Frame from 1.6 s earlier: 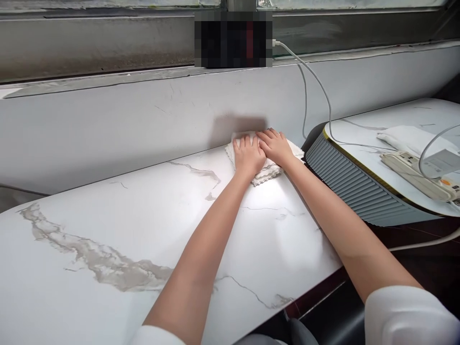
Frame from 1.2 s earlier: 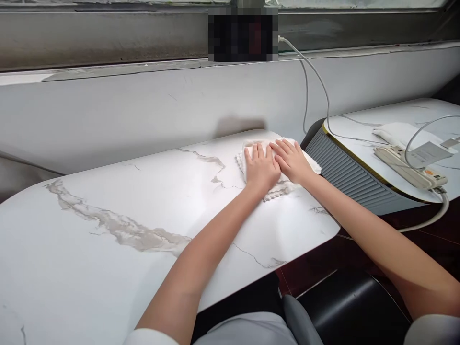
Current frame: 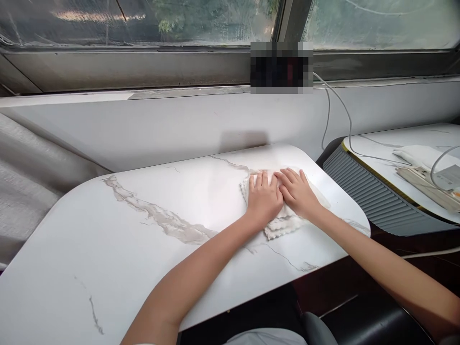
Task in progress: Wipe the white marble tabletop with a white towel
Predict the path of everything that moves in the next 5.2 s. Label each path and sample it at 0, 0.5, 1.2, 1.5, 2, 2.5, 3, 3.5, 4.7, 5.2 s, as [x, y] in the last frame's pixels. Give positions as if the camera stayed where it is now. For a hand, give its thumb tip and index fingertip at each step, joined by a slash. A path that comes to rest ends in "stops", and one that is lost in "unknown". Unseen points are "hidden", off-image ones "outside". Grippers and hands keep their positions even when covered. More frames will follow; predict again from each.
white towel: [282, 201] [263, 167] [247, 169] [255, 194] [260, 261] [230, 220] [219, 174] [202, 173] [126, 308] [148, 202]
left hand: [277, 187]/[274, 176] [258, 157]/[258, 151] [241, 160]/[239, 152] [250, 181]/[248, 169] [255, 247]/[252, 220] [219, 206]/[222, 191] [210, 162]/[214, 157] [193, 162]/[196, 154] [115, 287]/[136, 251] [139, 190]/[150, 178]
right hand: [282, 184]/[272, 175] [263, 155]/[255, 150] [246, 157]/[239, 151] [255, 178]/[249, 168] [258, 242]/[252, 217] [225, 203]/[222, 188] [218, 162]/[214, 157] [199, 162]/[198, 156] [114, 320]/[125, 265] [144, 193]/[150, 178]

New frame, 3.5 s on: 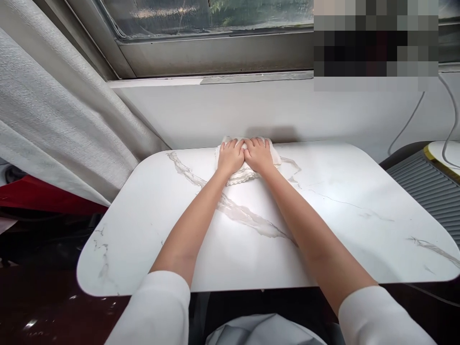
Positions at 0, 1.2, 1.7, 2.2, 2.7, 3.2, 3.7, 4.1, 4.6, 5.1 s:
white towel: [247, 160] [186, 258] [199, 178] [200, 163] [172, 168] [158, 188] [129, 246] [122, 270] [154, 209] [177, 172]
left hand: [241, 148]/[243, 141] [181, 239]/[193, 216] [195, 166]/[202, 158] [192, 151]/[198, 146] [166, 156]/[173, 149] [153, 175]/[161, 166] [121, 230]/[133, 208] [110, 251]/[126, 223] [148, 195]/[153, 181] [174, 159]/[179, 153]
right hand: [247, 149]/[244, 143] [180, 263]/[185, 224] [199, 169]/[203, 157] [196, 153]/[199, 148] [169, 158]/[174, 150] [152, 181]/[159, 165] [114, 241]/[129, 211] [102, 275]/[113, 238] [154, 190]/[153, 184] [179, 159]/[177, 153]

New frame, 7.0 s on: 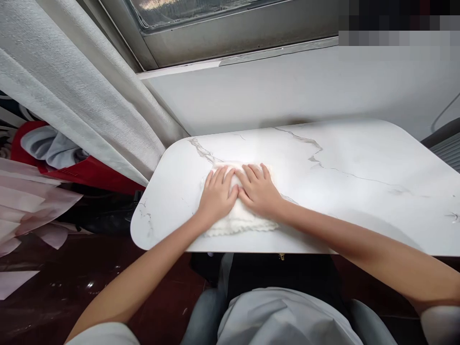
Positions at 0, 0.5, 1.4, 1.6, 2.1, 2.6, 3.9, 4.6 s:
white towel: [238, 199] [244, 149] [272, 159] [283, 182] [314, 236] [321, 193] [327, 164] [405, 224]
left hand: [233, 184]/[233, 170] [241, 139]/[243, 132] [270, 146]/[264, 138] [282, 167]/[274, 153] [318, 222]/[305, 196] [327, 179]/[322, 160] [338, 147]/[329, 138] [420, 211]/[407, 183]
right hand: [239, 186]/[235, 171] [246, 139]/[242, 133] [276, 145]/[267, 140] [287, 167]/[277, 157] [323, 222]/[304, 193] [330, 176]/[318, 158] [343, 145]/[331, 138] [419, 207]/[397, 184]

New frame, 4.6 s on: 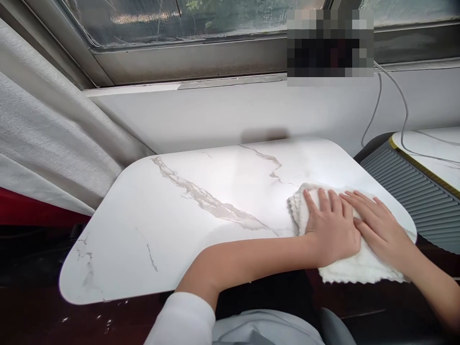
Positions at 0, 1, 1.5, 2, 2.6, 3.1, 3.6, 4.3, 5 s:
white towel: [345, 233] [310, 156] [323, 159] [367, 209] [378, 240] [358, 202] [322, 164] [299, 154] [324, 207]
left hand: [352, 221]/[342, 196] [309, 144]/[303, 142] [325, 147]/[317, 144] [377, 196]/[361, 180] [399, 232]/[380, 207] [368, 189]/[354, 175] [324, 151]/[319, 148] [298, 142]/[295, 140] [329, 197]/[322, 179]
right hand: [352, 216]/[336, 197] [313, 142]/[309, 137] [328, 145]/[325, 139] [377, 192]/[368, 176] [397, 227]/[388, 203] [365, 184]/[360, 173] [327, 147]/[323, 142] [303, 141]/[303, 135] [330, 188]/[326, 177]

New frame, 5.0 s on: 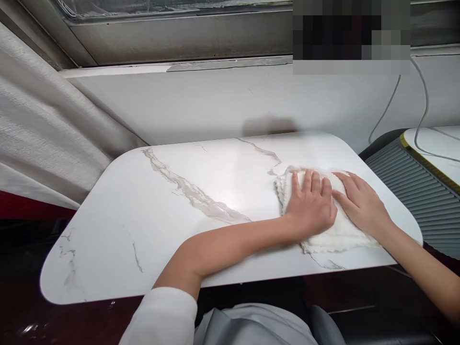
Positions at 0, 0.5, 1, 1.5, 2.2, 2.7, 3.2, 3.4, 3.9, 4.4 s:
white towel: [325, 209] [319, 244] [294, 224] [273, 166] [253, 151] [246, 164] [253, 233] [241, 261] [209, 218] [214, 168]
left hand: [331, 199]/[324, 179] [332, 241]/[326, 210] [299, 214]/[295, 191] [273, 155]/[274, 146] [254, 138]/[255, 134] [245, 152]/[243, 144] [255, 220]/[254, 197] [244, 243]/[247, 215] [209, 204]/[212, 186] [211, 156]/[214, 148]
right hand: [333, 189]/[329, 177] [332, 225]/[330, 202] [299, 200]/[295, 183] [277, 152]/[281, 140] [259, 136]/[263, 131] [250, 148]/[251, 140] [258, 214]/[258, 190] [248, 237]/[243, 207] [217, 200]/[216, 182] [218, 155]/[220, 145]

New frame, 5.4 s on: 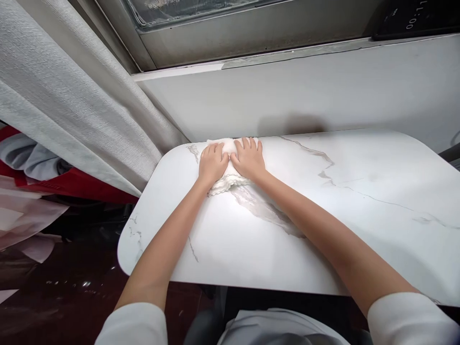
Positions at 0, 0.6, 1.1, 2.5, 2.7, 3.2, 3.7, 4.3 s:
white towel: [229, 166] [227, 257] [200, 244] [201, 155] [189, 157] [183, 171] [171, 203] [152, 242]
left hand: [224, 153]/[224, 145] [221, 235]/[222, 212] [194, 223]/[197, 204] [196, 142]/[198, 136] [189, 143]/[192, 137] [180, 156]/[183, 150] [166, 185]/[172, 174] [145, 221]/[153, 203]
right hand: [234, 153]/[236, 143] [229, 256]/[224, 222] [195, 246]/[194, 216] [199, 148]/[203, 138] [192, 153]/[196, 140] [178, 171]/[183, 154] [161, 212]/[169, 184] [136, 271]/[146, 225]

